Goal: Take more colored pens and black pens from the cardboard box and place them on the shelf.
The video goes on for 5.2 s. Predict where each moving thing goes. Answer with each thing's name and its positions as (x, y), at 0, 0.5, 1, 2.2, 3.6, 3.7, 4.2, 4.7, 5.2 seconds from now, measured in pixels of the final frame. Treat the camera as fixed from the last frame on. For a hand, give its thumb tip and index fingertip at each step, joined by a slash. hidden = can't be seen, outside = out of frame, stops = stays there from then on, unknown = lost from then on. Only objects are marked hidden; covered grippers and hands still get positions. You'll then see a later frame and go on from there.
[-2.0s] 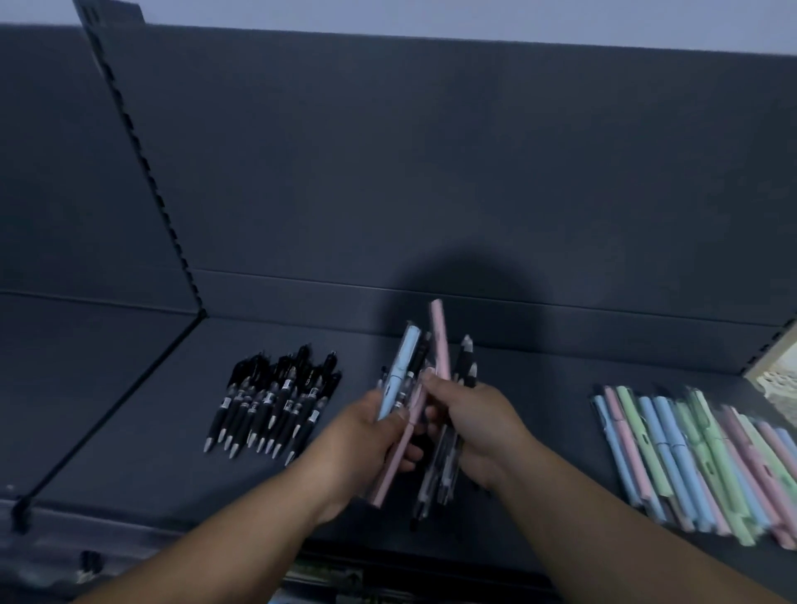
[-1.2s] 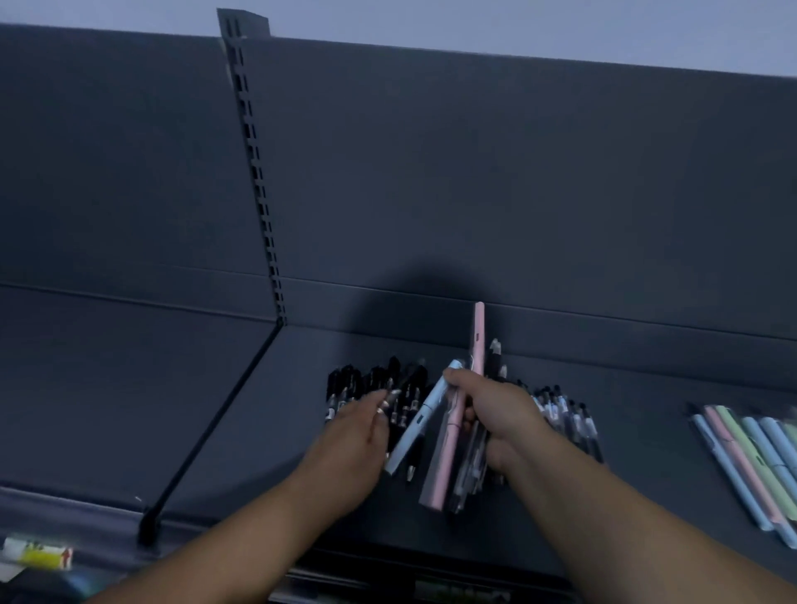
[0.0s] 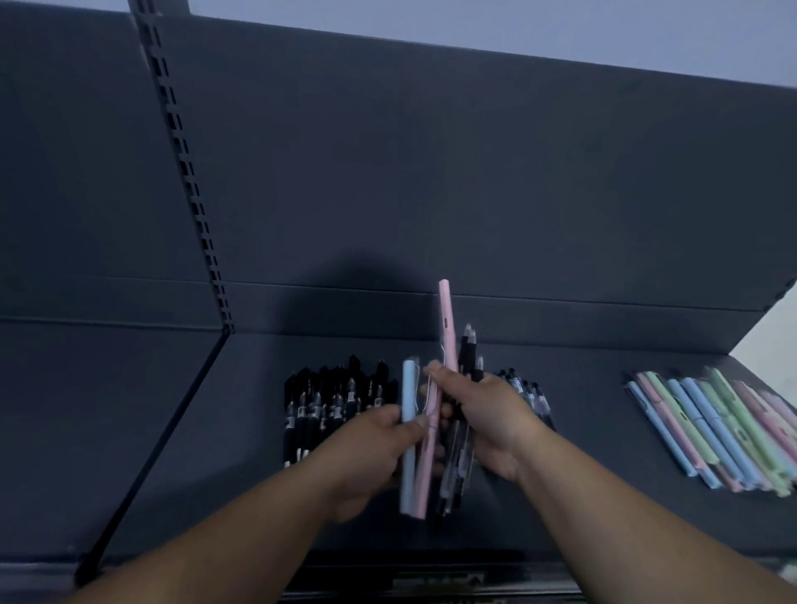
bunch of pink and blue pens: (426, 417) (451, 377) (506, 388) (590, 447) (445, 414) (444, 414) (449, 405) (607, 456) outside
bunch of clear black gel pens: (460, 436) (539, 474) (620, 391) (639, 373) (521, 418) (525, 418) (528, 420) hidden hidden
left hand: (429, 416)/(442, 423) (467, 359)/(462, 383) (499, 370)/(505, 387) (604, 430)/(590, 429) (458, 407)/(449, 400) (457, 408)/(450, 399) (466, 394)/(458, 390) (618, 425)/(622, 443) outside
right hand: (423, 362)/(420, 391) (470, 416)/(481, 431) (582, 358)/(573, 369) (633, 322)/(636, 340) (540, 412)/(513, 421) (533, 411)/(518, 413) (516, 409)/(513, 392) (599, 385)/(614, 416) outside

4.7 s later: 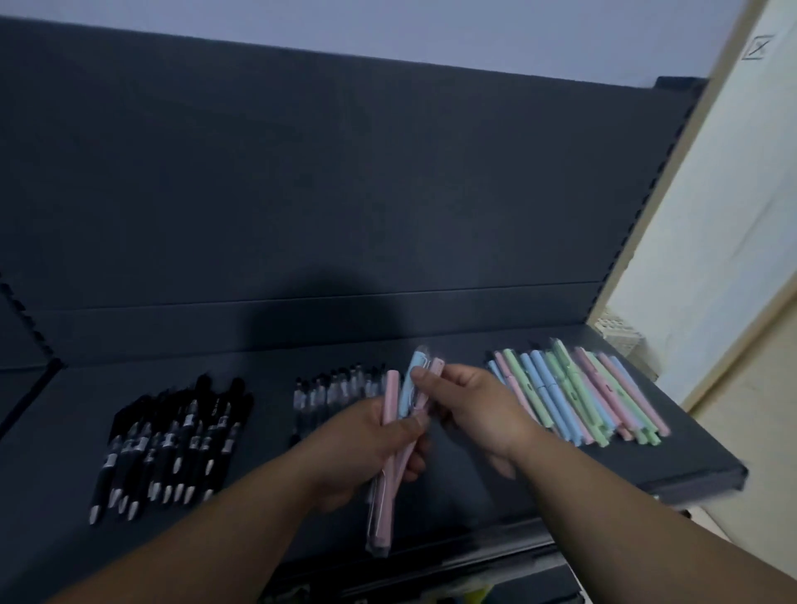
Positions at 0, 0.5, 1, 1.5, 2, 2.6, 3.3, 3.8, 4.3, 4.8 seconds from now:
bunch of pink and blue pens: (398, 442) (674, 431) (705, 424) (609, 383) (611, 388) hidden hidden hidden hidden hidden
left hand: (426, 408)/(432, 425) (625, 361)/(637, 383) (647, 398)/(626, 369) (615, 424)/(582, 364) (603, 417)/(570, 361) outside unknown
right hand: (410, 371)/(416, 400) (662, 373)/(671, 396) (687, 373)/(694, 397) (586, 349)/(599, 356) (589, 365)/(579, 346) (630, 567)/(628, 550) outside unknown

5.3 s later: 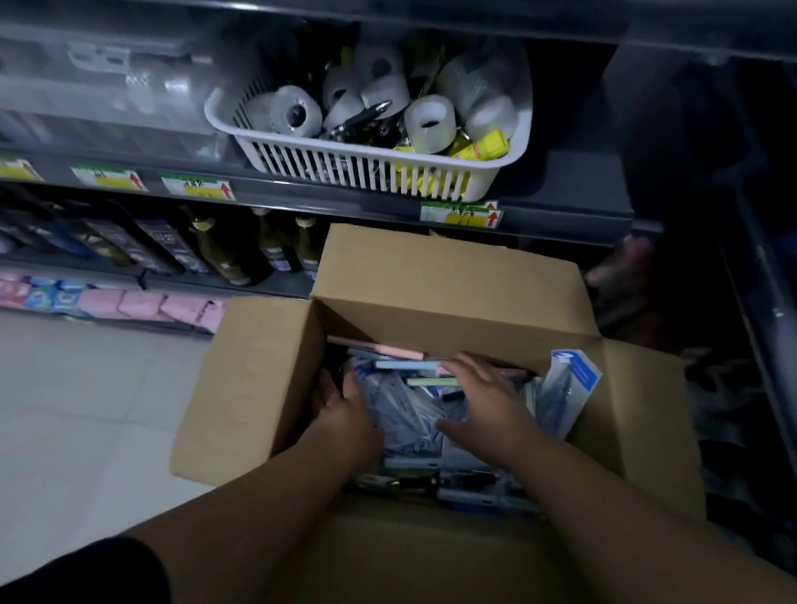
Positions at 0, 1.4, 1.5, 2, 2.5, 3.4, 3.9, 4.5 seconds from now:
bunch of blue, green and pink pens: (417, 370) (427, 373) (426, 375) (413, 380) (405, 377) (485, 372) outside hidden
black retractable pen: hidden (359, 396) (363, 390) (363, 393) (359, 393) (401, 371) outside hidden
black retractable pen: hidden hidden hidden hidden hidden (432, 353) outside hidden
bunch of clear black gel pens: hidden hidden hidden hidden hidden (472, 414) outside hidden
left hand: (380, 417)/(344, 355) (364, 370)/(355, 371) (366, 358)/(362, 363) (371, 387)/(363, 397) (359, 350)/(358, 358) (393, 322)/(410, 327) outside unknown
right hand: (432, 415)/(440, 357) (432, 388)/(430, 378) (434, 393)/(432, 375) (423, 406)/(437, 403) (400, 397)/(412, 392) (445, 397)/(465, 405) outside unknown

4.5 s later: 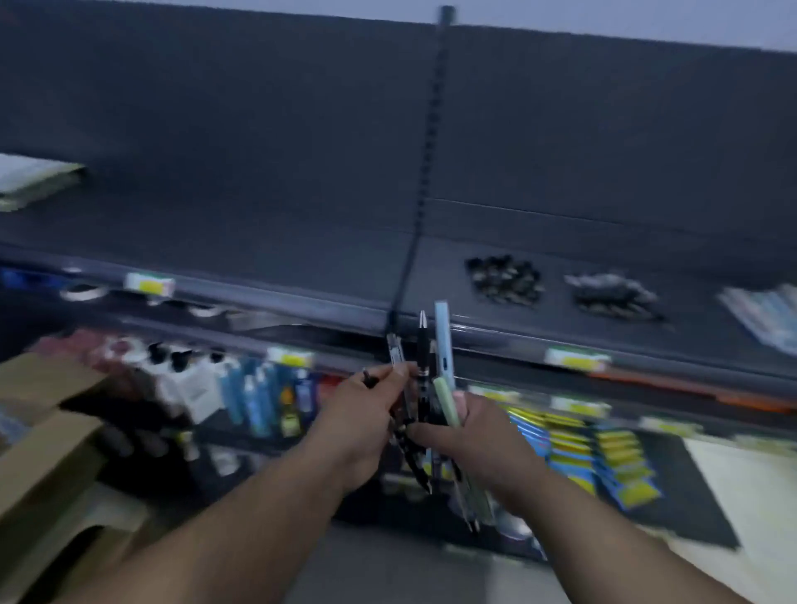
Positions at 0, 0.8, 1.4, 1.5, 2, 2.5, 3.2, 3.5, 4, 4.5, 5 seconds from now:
bunch of blue, green and pink pens: (448, 401) (728, 313) (702, 263) (682, 257) (594, 259) (576, 262) (573, 255) (588, 262) (591, 261) (591, 256) (641, 260)
black retractable pen: (405, 430) (613, 274) (590, 248) (565, 259) (472, 274) (480, 282) hidden hidden hidden hidden hidden
black retractable pen: (423, 364) (714, 277) (685, 232) (663, 225) (570, 235) (553, 246) (544, 237) (521, 197) (505, 277) hidden hidden
bunch of clear black gel pens: (442, 442) (690, 322) (673, 269) (654, 267) (577, 273) (562, 278) (564, 273) (571, 273) (570, 270) (568, 265) (618, 258)
left hand: (403, 367)/(423, 374) (621, 263)/(631, 261) (590, 227)/(589, 229) (569, 232)/(572, 231) (490, 259)/(470, 251) (505, 269)/(491, 251) (544, 220)/(537, 223) (512, 185)/(514, 181) (502, 283)/(517, 282) (549, 241)/(550, 251) (589, 241)/(609, 228)
right hand: (406, 433)/(416, 431) (683, 302)/(683, 326) (661, 263)/(674, 271) (649, 258)/(651, 270) (568, 264)/(571, 274) (550, 268)/(548, 272) (548, 271)/(547, 266) (561, 268)/(556, 269) (562, 257)/(555, 271) (563, 263)/(557, 262) (609, 252)/(596, 268)

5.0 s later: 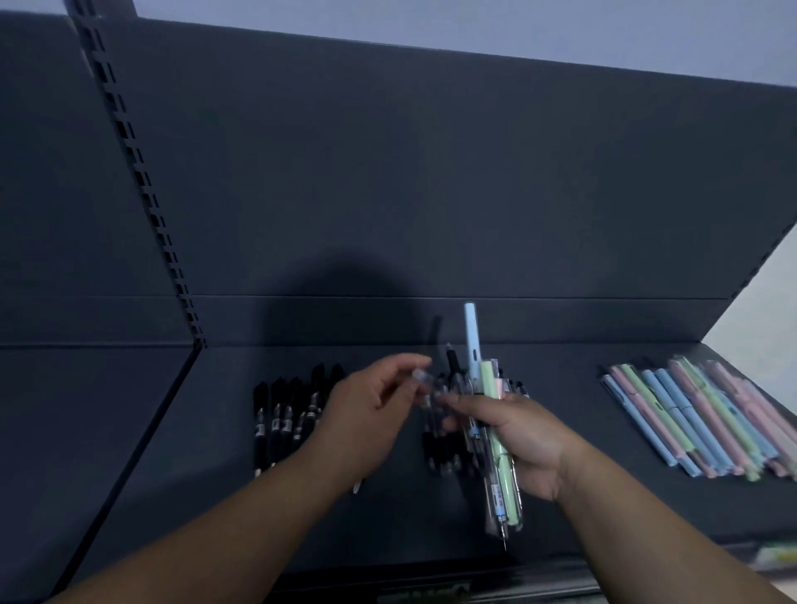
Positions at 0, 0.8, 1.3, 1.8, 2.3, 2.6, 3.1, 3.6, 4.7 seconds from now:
bunch of blue, green and pink pens: (491, 405) (589, 411) (601, 404) (642, 395) (642, 401) (619, 393) (587, 396) (600, 375) (653, 423)
bunch of clear black gel pens: (458, 405) (560, 410) (557, 396) (544, 431) (551, 439) (544, 438) stops
left hand: (411, 378)/(434, 363) (562, 405)/(558, 406) (576, 390)/(579, 394) (549, 400)/(562, 399) (568, 430)/(572, 425) (586, 368)/(584, 371) (530, 362)/(535, 370) (516, 387)/(521, 385) (588, 383)/(578, 374)
right hand: (439, 406)/(434, 414) (557, 423)/(547, 388) (573, 418)/(565, 401) (613, 382)/(603, 376) (616, 372)/(612, 386) (586, 397)/(594, 392) (555, 402)/(583, 405) (566, 360)/(585, 375) (627, 378)/(615, 401)

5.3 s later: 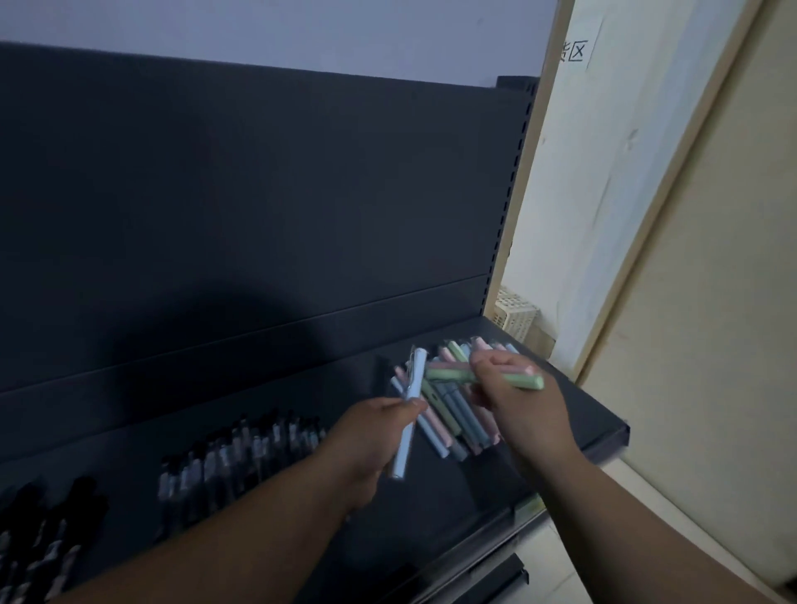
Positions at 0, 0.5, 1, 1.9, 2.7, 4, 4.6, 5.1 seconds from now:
bunch of blue, green and pink pens: (473, 375) (526, 342) (515, 376) (515, 376) hidden hidden hidden hidden
left hand: (421, 400)/(427, 407) (443, 372)/(423, 360) (478, 393)/(430, 366) (511, 451)/(454, 399) unknown
right hand: (475, 352)/(468, 359) (535, 332)/(537, 334) (515, 407)/(500, 363) (518, 389)/(503, 360) outside unknown

